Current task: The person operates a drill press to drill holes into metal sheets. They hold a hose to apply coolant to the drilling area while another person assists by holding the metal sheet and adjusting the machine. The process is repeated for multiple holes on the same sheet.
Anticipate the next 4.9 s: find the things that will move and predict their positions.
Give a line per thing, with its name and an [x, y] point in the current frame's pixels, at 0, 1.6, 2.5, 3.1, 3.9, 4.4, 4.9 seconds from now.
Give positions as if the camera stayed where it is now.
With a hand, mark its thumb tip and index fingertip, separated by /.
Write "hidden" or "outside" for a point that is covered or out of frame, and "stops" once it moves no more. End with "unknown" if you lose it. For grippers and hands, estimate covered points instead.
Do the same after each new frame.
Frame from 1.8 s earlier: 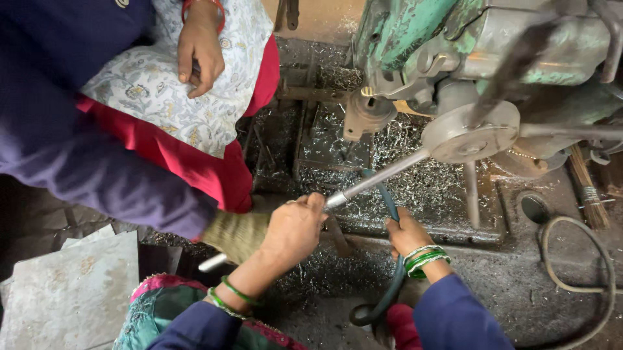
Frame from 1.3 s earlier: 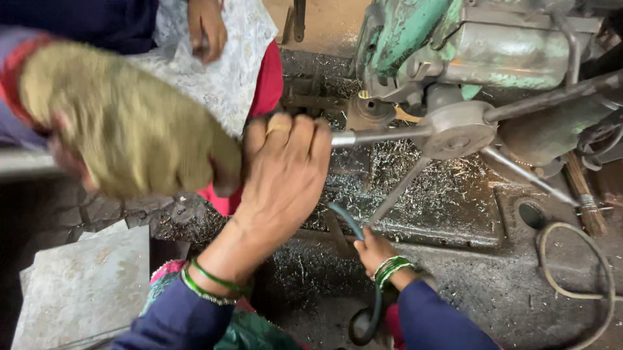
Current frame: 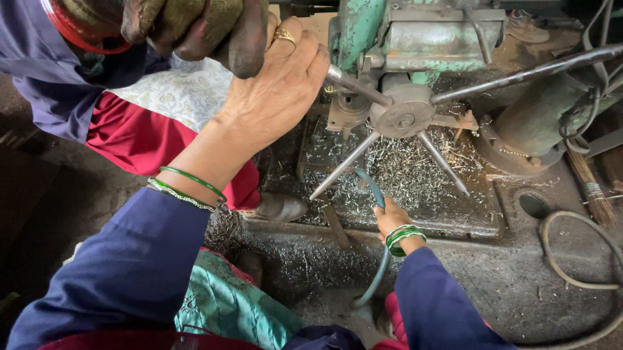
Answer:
spoked drill press feed wheel: [403, 113] hidden [405, 109] [406, 110] [395, 99] [395, 94] [394, 91]
steel lever extension pipe: [248, 39] hidden [320, 48] [308, 32] [301, 19] [289, 14] [295, 4]
blue coolant hose: [387, 235] [390, 233] [397, 237] [396, 239] [403, 236] stops
right hand: [376, 206]/[378, 209] [378, 206]/[382, 208] [384, 213]/[388, 215] [385, 215]/[387, 216] [394, 214]/[396, 213] [392, 217]/[395, 218] [391, 219]/[394, 221]

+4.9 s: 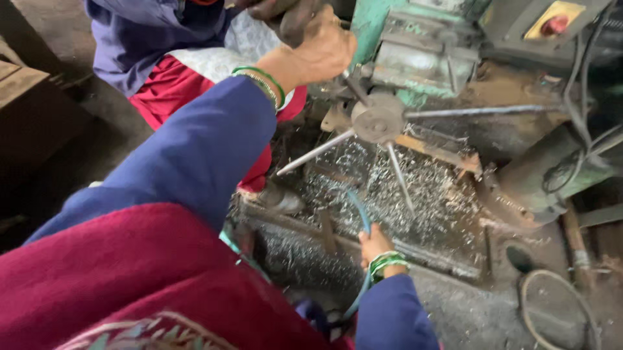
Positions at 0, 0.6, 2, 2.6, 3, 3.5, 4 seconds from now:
spoked drill press feed wheel: [379, 120] [380, 136] [372, 125] [369, 132] [365, 134] stops
steel lever extension pipe: [310, 37] [296, 54] [227, 123] [218, 128] [208, 117] [211, 108] [217, 102]
left hand: [336, 54]/[332, 49] [334, 76]/[327, 72] [291, 118]/[290, 118] [290, 131]/[285, 130] [296, 129]/[285, 126] [308, 129]/[289, 118] [308, 125]/[289, 115]
right hand: [360, 234]/[365, 238] [352, 240]/[355, 241] [356, 248]/[360, 246] [351, 238]/[356, 241] [352, 236]/[356, 239] [350, 238]/[355, 242] [350, 242]/[354, 243]

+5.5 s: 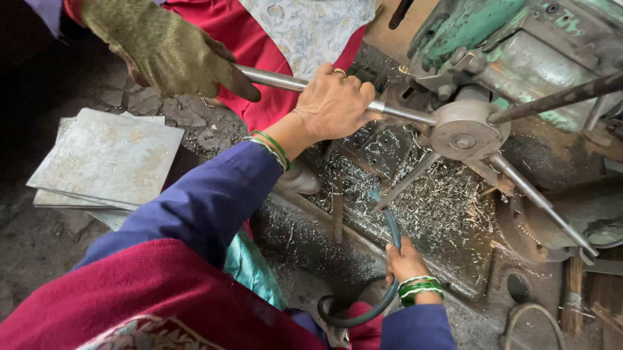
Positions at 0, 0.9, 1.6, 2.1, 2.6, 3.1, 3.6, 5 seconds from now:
steel lever extension pipe: [263, 78] [338, 11] [265, 85] [262, 92] [242, 84] [258, 84] [243, 93] [248, 123]
blue coolant hose: [398, 267] [384, 264] [409, 250] [375, 262] [364, 238] [364, 235] [364, 232] [361, 228]
left hand: [379, 115]/[354, 99] [399, 66]/[398, 59] [337, 99]/[334, 99] [328, 103]/[327, 101] [329, 101]/[329, 100] [324, 103]/[320, 99] [315, 103]/[313, 98] [306, 123]/[301, 117]
right hand: [388, 247]/[389, 246] [374, 240]/[375, 244] [403, 230]/[404, 235] [365, 239]/[367, 239] [359, 218]/[366, 219] [358, 215]/[371, 211] [358, 213]/[364, 218] [355, 211]/[359, 215]

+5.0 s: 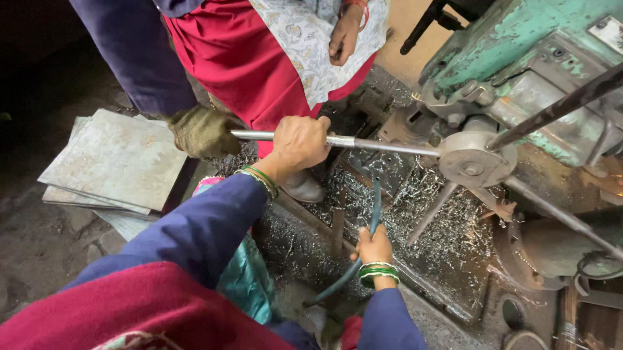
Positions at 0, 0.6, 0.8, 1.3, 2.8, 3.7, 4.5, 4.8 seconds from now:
steel lever extension pipe: [268, 136] [267, 142] [266, 143] [268, 148] [269, 146] [271, 153] [273, 158] [273, 160]
left hand: [324, 140]/[319, 134] [329, 146]/[317, 138] [328, 147]/[316, 137] [330, 153]/[317, 141] [327, 151]/[314, 142] [326, 158]/[314, 148] [326, 162]/[314, 153] [326, 163]/[314, 153]

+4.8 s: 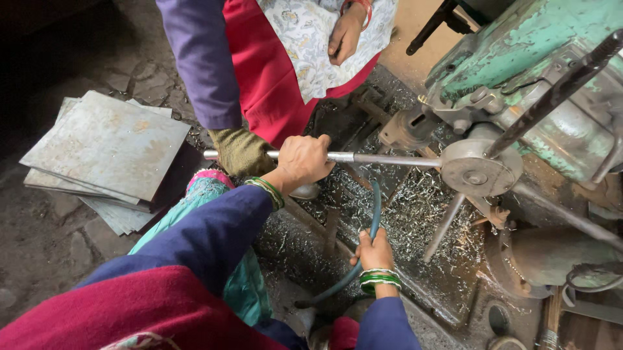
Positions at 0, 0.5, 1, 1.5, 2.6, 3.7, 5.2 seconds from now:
spoked drill press feed wheel: [478, 169] [479, 169] [480, 170] [479, 170] [478, 172] [504, 167] [486, 167]
steel lever extension pipe: [278, 156] [279, 159] [280, 161] [281, 163] [280, 162] [585, 63] outside
blue coolant hose: [369, 249] [369, 248] [370, 249] [370, 249] [369, 250] [394, 269] [389, 262]
left hand: [332, 162]/[321, 152] [332, 166]/[322, 153] [332, 168]/[322, 156] [332, 170]/[322, 159] [326, 168]/[321, 161] [598, 90]/[605, 70] [420, 204]/[419, 183]
right hand: [362, 232]/[366, 233] [363, 232]/[365, 234] [362, 232]/[365, 233] [363, 232]/[366, 233] [362, 234]/[365, 236] [392, 259]/[411, 241] [382, 261]/[391, 245]

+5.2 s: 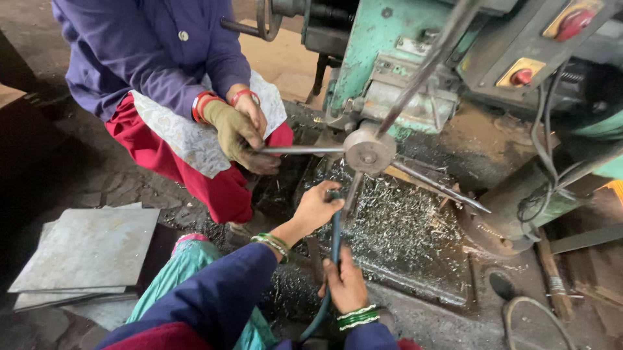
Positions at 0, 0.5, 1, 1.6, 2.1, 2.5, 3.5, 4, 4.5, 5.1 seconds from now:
spoked drill press feed wheel: [369, 151] [369, 151] [369, 151] [369, 151] [369, 151] [369, 151] [369, 151] [374, 153] [379, 154] [385, 156]
blue coolant hose: [335, 261] [291, 235] [298, 244] [297, 244] [290, 254] [292, 250] [299, 256] [320, 266] [319, 280] [325, 276]
left hand: [341, 203]/[337, 186] [295, 243]/[299, 226] [299, 250]/[306, 233] [300, 250]/[304, 235] [296, 246]/[299, 228] [293, 239]/[296, 224] [298, 251]/[304, 239] [319, 159]/[319, 145] [299, 142]/[294, 139] [303, 159]/[302, 156]
right hand: [326, 261]/[333, 246] [510, 168]/[502, 169] [532, 93]/[550, 103] [513, 108]/[503, 125] [283, 284]/[294, 268] [284, 260]/[311, 236] [293, 265]/[315, 227] [319, 253]/[350, 218] [322, 266]/[349, 227] [330, 261]/[362, 229]

